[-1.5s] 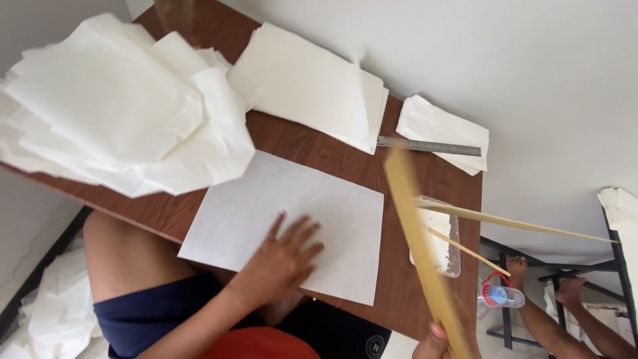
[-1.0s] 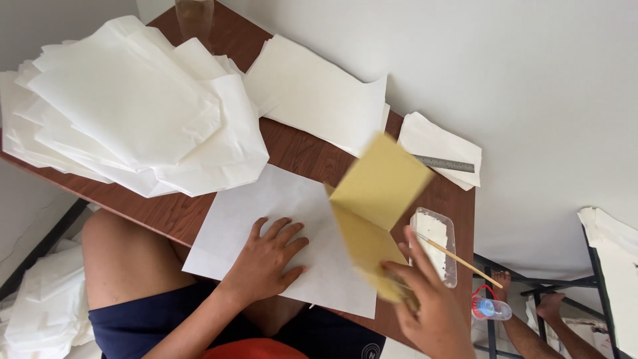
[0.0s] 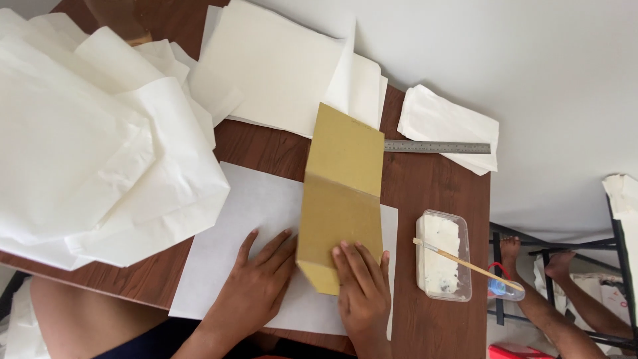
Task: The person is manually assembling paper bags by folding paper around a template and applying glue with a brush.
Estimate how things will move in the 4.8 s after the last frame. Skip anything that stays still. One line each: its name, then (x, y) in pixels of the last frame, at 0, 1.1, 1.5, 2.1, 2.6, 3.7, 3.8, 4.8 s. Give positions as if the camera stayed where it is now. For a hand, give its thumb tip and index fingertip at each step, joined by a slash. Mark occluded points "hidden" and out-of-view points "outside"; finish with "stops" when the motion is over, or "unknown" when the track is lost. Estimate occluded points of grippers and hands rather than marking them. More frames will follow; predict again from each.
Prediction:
yellow cardboard template: (342, 194) (315, 177) (338, 196) (339, 200) (342, 205) stops
left hand: (280, 277)/(302, 248) (272, 260)/(268, 233) (274, 259)/(271, 240) (266, 256)/(273, 240) stops
right hand: (351, 274)/(335, 253) (328, 262)/(313, 242) (341, 278)/(324, 256) (309, 301)/(324, 261) (327, 306)/(330, 280) stops

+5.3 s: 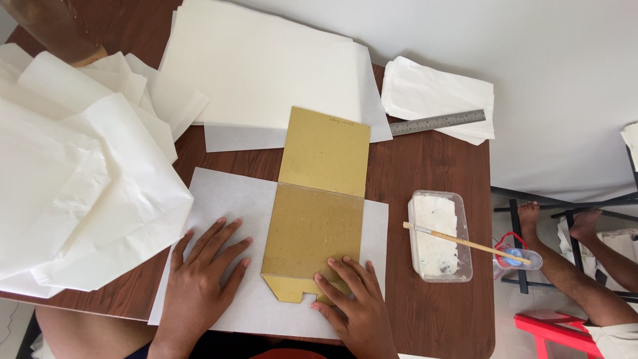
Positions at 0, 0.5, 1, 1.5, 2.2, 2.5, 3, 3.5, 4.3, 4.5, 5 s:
white paper sheet: (261, 255) (261, 255) (261, 255) (261, 255) (310, 269) (321, 266) (321, 269) (324, 274) (325, 263) (325, 263) (315, 271)
left hand: (246, 258)/(249, 243) (246, 258)/(250, 243) (240, 257)/(242, 254) (204, 329)/(141, 306) (291, 342)/(315, 326) (296, 348)/(315, 337) (309, 355)/(318, 348) (318, 285)/(336, 237) (317, 285)/(340, 223) (320, 265)/(330, 226) (319, 254)/(324, 227)
right hand: (315, 303)/(317, 278) (315, 304)/(317, 279) (322, 307)/(317, 282) (321, 314)/(317, 286) (339, 314)/(348, 273) (341, 314)/(334, 284) (335, 312)/(333, 292) (348, 314)/(341, 296) (350, 293)/(341, 275) (346, 292)/(342, 275) (329, 310)/(316, 296)

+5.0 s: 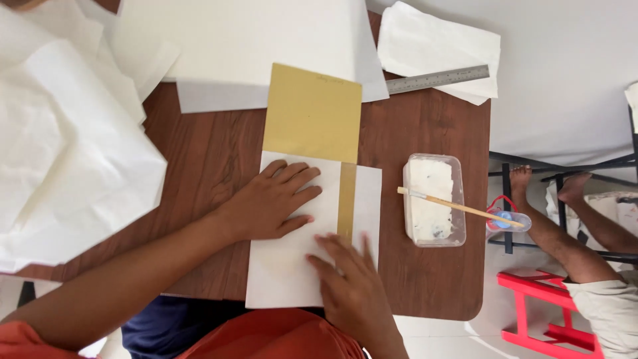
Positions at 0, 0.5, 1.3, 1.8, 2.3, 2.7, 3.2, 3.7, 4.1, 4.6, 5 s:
left hand: (312, 217)/(316, 190) (310, 217)/(314, 191) (304, 243)/(319, 192) (299, 249)/(324, 192) (303, 242)/(323, 191) (323, 208)/(333, 181) (323, 211)/(336, 179) (324, 212)/(335, 179) (324, 208)/(335, 178) (329, 213)/(330, 180) (332, 226)/(343, 177)
right hand: (322, 272)/(308, 259) (237, 350)/(235, 283) (352, 268)/(385, 241) (355, 264)/(371, 241) (334, 263)/(332, 262) (327, 265)/(326, 264) (339, 236)/(339, 201) (341, 234)/(338, 198) (333, 239)/(337, 199) (303, 338)/(307, 272) (352, 282)/(344, 258)

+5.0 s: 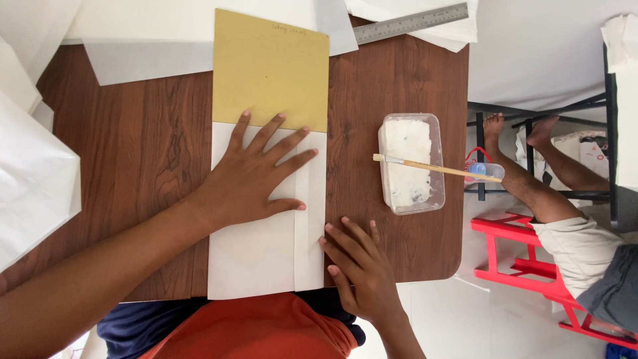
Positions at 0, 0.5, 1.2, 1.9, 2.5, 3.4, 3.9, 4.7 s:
white paper sheet: (267, 221) (266, 222) (267, 215) (264, 220) (265, 223) (265, 222) (268, 222) (284, 218)
left hand: (305, 208)/(313, 152) (303, 198)/(311, 151) (307, 230)/(312, 144) (302, 183)/(309, 143) (307, 199)/(309, 146) (292, 175)/(307, 144) (289, 172)/(305, 138) (285, 175)/(292, 157)
right hand: (332, 266)/(321, 241) (309, 316)/(301, 270) (332, 226)/(324, 193) (286, 325)/(282, 242) (308, 342)/(287, 299) (264, 355)/(279, 262) (283, 328)/(292, 307) (348, 277)/(351, 257)

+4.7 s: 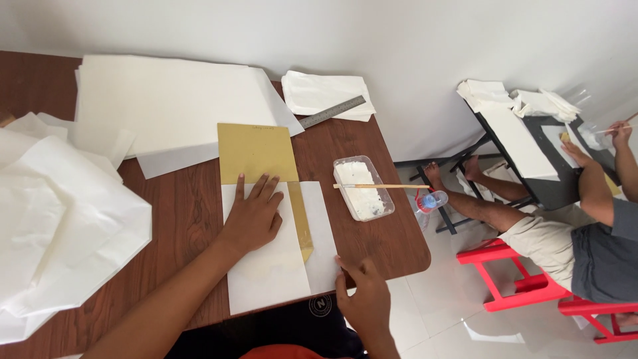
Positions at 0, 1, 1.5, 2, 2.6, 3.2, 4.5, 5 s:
white paper sheet: (281, 247) (279, 234) stops
wooden glue brush: (382, 186) (408, 171) (419, 186) (417, 185) (417, 180) (365, 200) (365, 210) (377, 191)
left hand: (274, 211)/(277, 199) (278, 214)/(283, 187) (281, 230)/(279, 189) (283, 234)/(278, 189) (285, 240)/(280, 185) (289, 257)/(281, 177) stops
right hand: (341, 273)/(338, 257) (427, 164)/(417, 171) (423, 177)/(410, 182) (420, 176)/(409, 181) (431, 170)/(417, 178) (359, 196)/(353, 199) (357, 203)/(351, 213) (375, 184)/(360, 194)

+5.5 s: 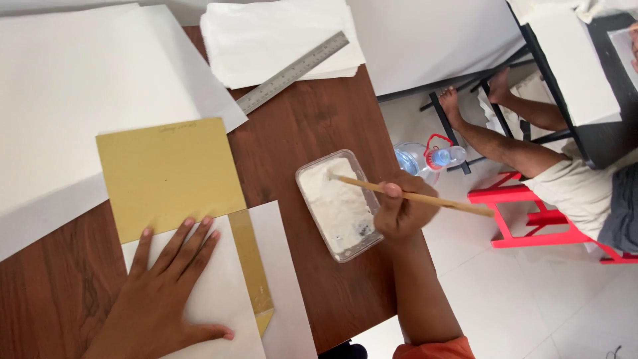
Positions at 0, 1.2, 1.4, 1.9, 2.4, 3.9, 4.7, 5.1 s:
wooden glue brush: (411, 195) (381, 216) (346, 260) (326, 234) (318, 280) (376, 247) (413, 177) (408, 175)
right hand: (396, 182)/(387, 191) (392, 217)/(377, 215) (341, 265)/(323, 255) (327, 229)/(316, 242) (311, 291)/(306, 273) (377, 249)/(365, 231) (420, 169)/(395, 176) (415, 167)/(392, 172)

